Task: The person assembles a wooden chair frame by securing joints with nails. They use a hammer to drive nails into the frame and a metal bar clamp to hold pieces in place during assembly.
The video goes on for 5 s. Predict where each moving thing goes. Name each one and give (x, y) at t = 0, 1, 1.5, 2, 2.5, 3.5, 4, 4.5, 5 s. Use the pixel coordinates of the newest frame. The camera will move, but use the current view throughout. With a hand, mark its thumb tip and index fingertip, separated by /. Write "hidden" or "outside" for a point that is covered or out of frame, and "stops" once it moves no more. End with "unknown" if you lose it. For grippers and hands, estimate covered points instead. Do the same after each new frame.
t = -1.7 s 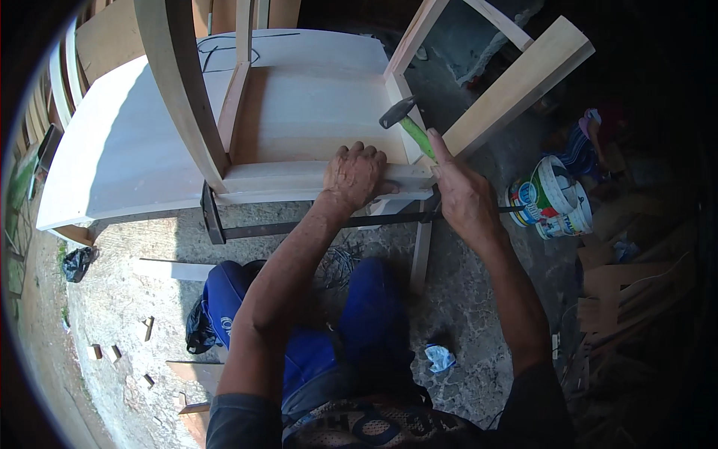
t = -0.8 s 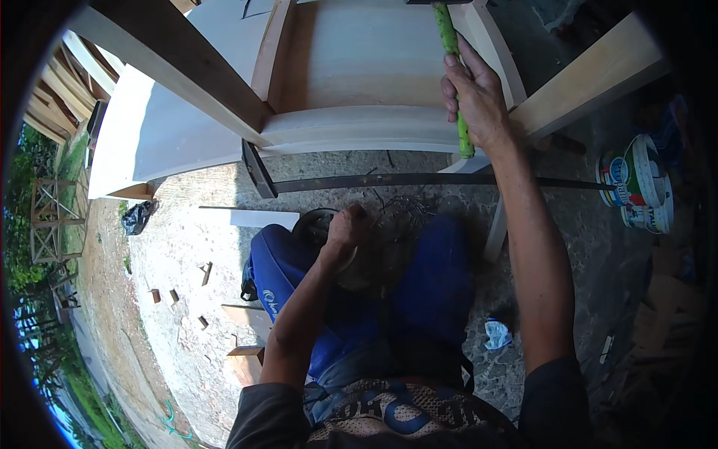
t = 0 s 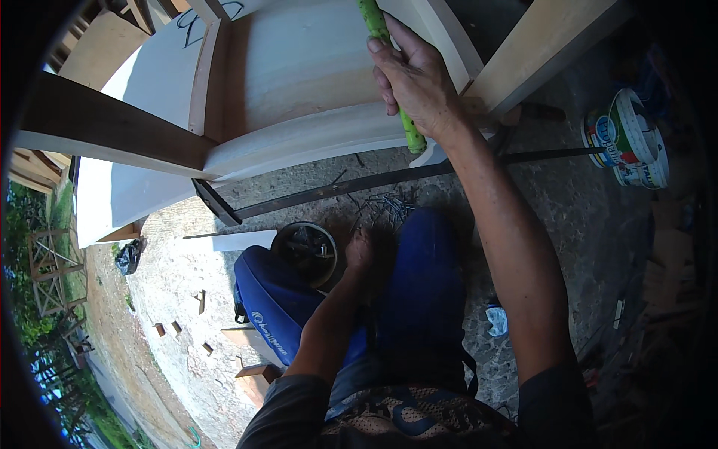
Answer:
hammer with green handle: (381, 39) (384, 37) (380, 38) (382, 39) (256, 142) (283, 155) (272, 162) (261, 164) (261, 162)
steel nail: hidden (180, 170) (200, 162) hidden hidden (213, 152) stops
left hand: (373, 233)/(367, 233) (191, 180)/(191, 168) (203, 167)/(205, 161) (198, 165)/(207, 158) (207, 164)/(212, 164) (224, 168)/(218, 158) stops
right hand: (370, 46)/(369, 17) (374, 47)/(380, 24) (373, 51)/(378, 24) (377, 52)/(382, 25) (289, 187)/(273, 128) (301, 206)/(296, 153) (291, 209)/(285, 164) (287, 207)/(283, 160) (288, 209)/(281, 159)

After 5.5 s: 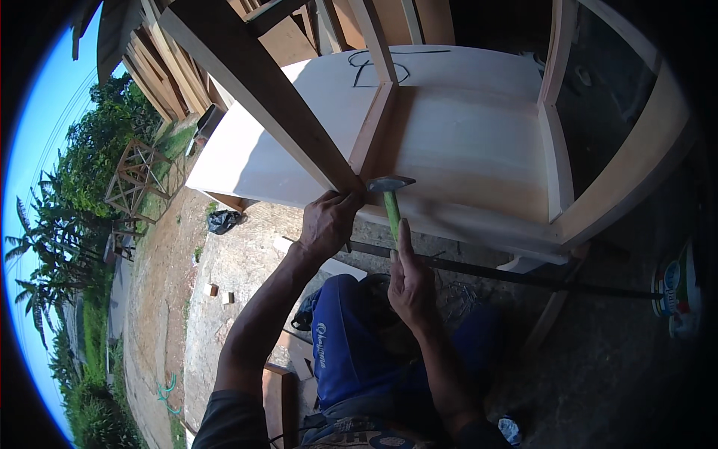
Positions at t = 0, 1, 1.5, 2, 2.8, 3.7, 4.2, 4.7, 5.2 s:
hammer with green handle: (394, 217) (385, 219) (418, 229) (378, 221) (423, 236) (468, 163) (471, 184) (481, 209) (477, 196)
left hand: (355, 209)/(360, 201) (264, 144)/(311, 127) (261, 146)/(310, 127) (263, 144)/(314, 126) (263, 148)/(315, 130) (363, 250)/(358, 239) (436, 389)/(443, 385) (445, 400)/(445, 395) (429, 373)/(424, 369)
right hand: (402, 259)/(417, 223) (394, 264)/(407, 230) (397, 271)/(415, 235) (394, 267)/(406, 235) (388, 264)/(403, 230) (462, 183)/(474, 140) (455, 171)/(464, 129) (459, 168)/(467, 134) (460, 168)/(470, 134)

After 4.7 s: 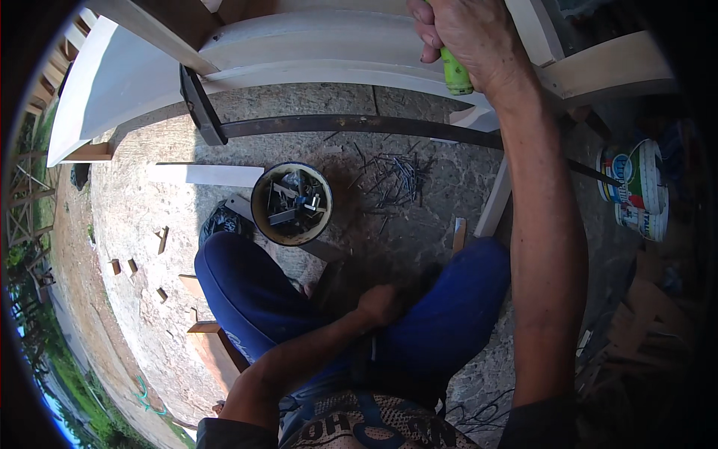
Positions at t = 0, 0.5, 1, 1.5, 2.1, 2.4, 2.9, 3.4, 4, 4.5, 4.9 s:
hammer with green handle: (443, 34) (437, 14) (450, 28) (442, 19) (472, 53) (474, 51) (460, 54) (454, 56) (448, 57) (449, 50) outside
round tin of hardware: (292, 203) (292, 203) (292, 203) (292, 203) (292, 203) (292, 203) (291, 203) (293, 146) (301, 144) stops
left hand: (407, 302)/(403, 295) (378, 275)/(369, 271) (241, 193)/(243, 196) (331, 137)/(330, 133) (313, 138)/(316, 127) (256, 190)/(254, 187) (261, 202)/(263, 211) (265, 165)/(270, 170) (246, 145)/(242, 148) (303, 236)/(299, 243) (312, 290)/(308, 274)

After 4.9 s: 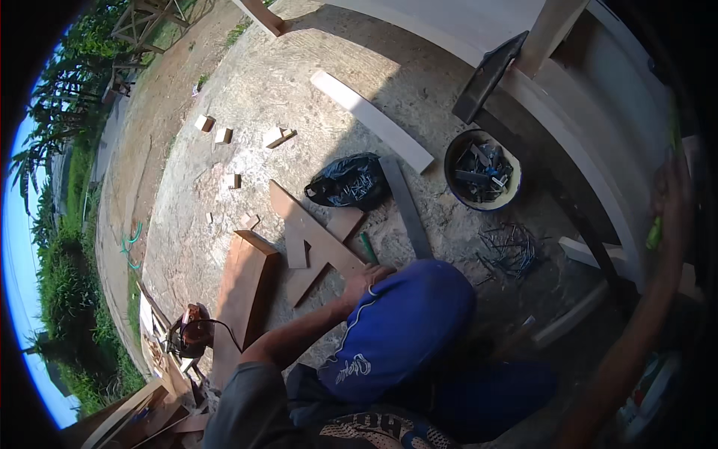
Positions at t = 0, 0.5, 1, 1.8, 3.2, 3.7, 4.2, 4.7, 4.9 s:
hammer with green handle: (671, 174) (678, 157) (681, 163) (673, 167) hidden (477, 304) (497, 290) stops
metal try square: (408, 213) (408, 213) (408, 213) (408, 213) (419, 231) (399, 221) (403, 224) (406, 231) (406, 231)
flat plywood strip: (324, 256) (324, 253) (331, 233) (338, 238) stops
left hand: (392, 290)/(399, 274) (364, 230)/(358, 217) (357, 258)/(359, 250) (447, 219)/(446, 216) (411, 291)/(436, 284) (378, 281)/(400, 281) (391, 290)/(406, 285) (388, 224)/(397, 211) (395, 170)/(406, 148)

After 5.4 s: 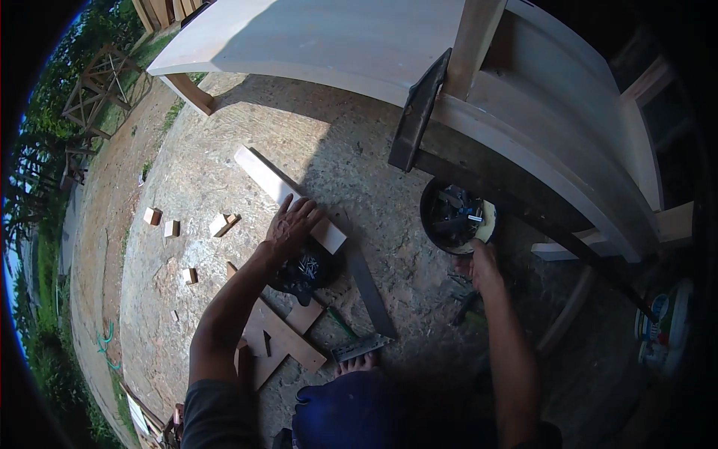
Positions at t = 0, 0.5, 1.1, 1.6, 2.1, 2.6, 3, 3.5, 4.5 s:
hammer with green handle: (471, 314) (471, 314) (471, 314) (471, 314) (471, 314) (471, 314) (471, 314) (471, 314) (475, 298)
round tin of hardware: (458, 214) (439, 213) (427, 210) stops
metal try square: (370, 294) (370, 294) (360, 286) (347, 265) (328, 287) (315, 311) (303, 305) (331, 284) (363, 284)
pale wooden slat: (289, 199) (305, 201) stops
thin brown strip with white tip: (523, 367) (523, 367) (516, 368) (509, 368) (543, 365) stops
small metal nail punch: hidden hidden hidden hidden hidden (367, 363) (359, 351) (392, 358) (532, 44)
left hand: (304, 227)/(322, 210) (368, 313)/(378, 290) (353, 331)/(353, 315) (342, 311)/(343, 292) (323, 338)/(321, 325) (297, 356)/(295, 350) (316, 364)/(304, 350) (346, 345)/(333, 330) (494, 59)/(499, 60)
right hand: (471, 238)/(462, 241) (439, 243)/(431, 250) (503, 369)/(509, 365) (491, 373)/(496, 367) (534, 371)/(531, 371) (498, 357)/(502, 345) (367, 354)/(365, 345) (387, 359)/(389, 358) (484, 325)/(488, 312)

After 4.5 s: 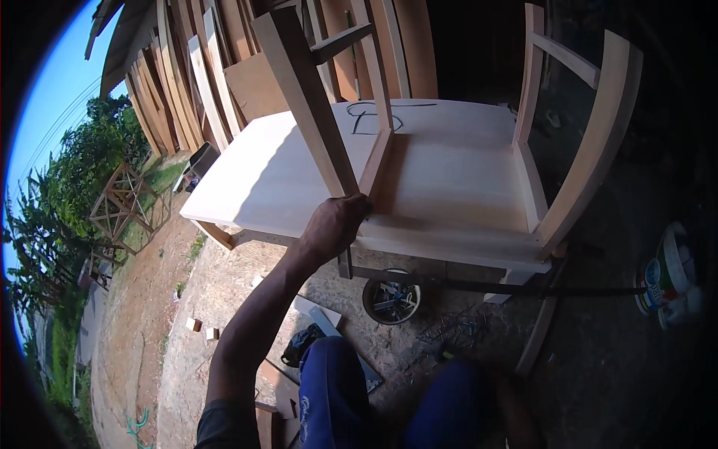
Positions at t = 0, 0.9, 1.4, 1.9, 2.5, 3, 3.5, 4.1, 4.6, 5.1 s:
hammer with green handle: (454, 354) (434, 274) (427, 234) (425, 230) (426, 234) (454, 230) (437, 240) (430, 235) (489, 247) (451, 225)
right hand: (469, 372)/(469, 361) (427, 309)/(430, 292) (416, 277)/(436, 238) (415, 272)/(432, 231) (417, 273)/(432, 235) (435, 271)/(454, 234) (419, 278)/(441, 239) (418, 276)/(432, 238) (437, 266)/(465, 229) (432, 263)/(453, 226)

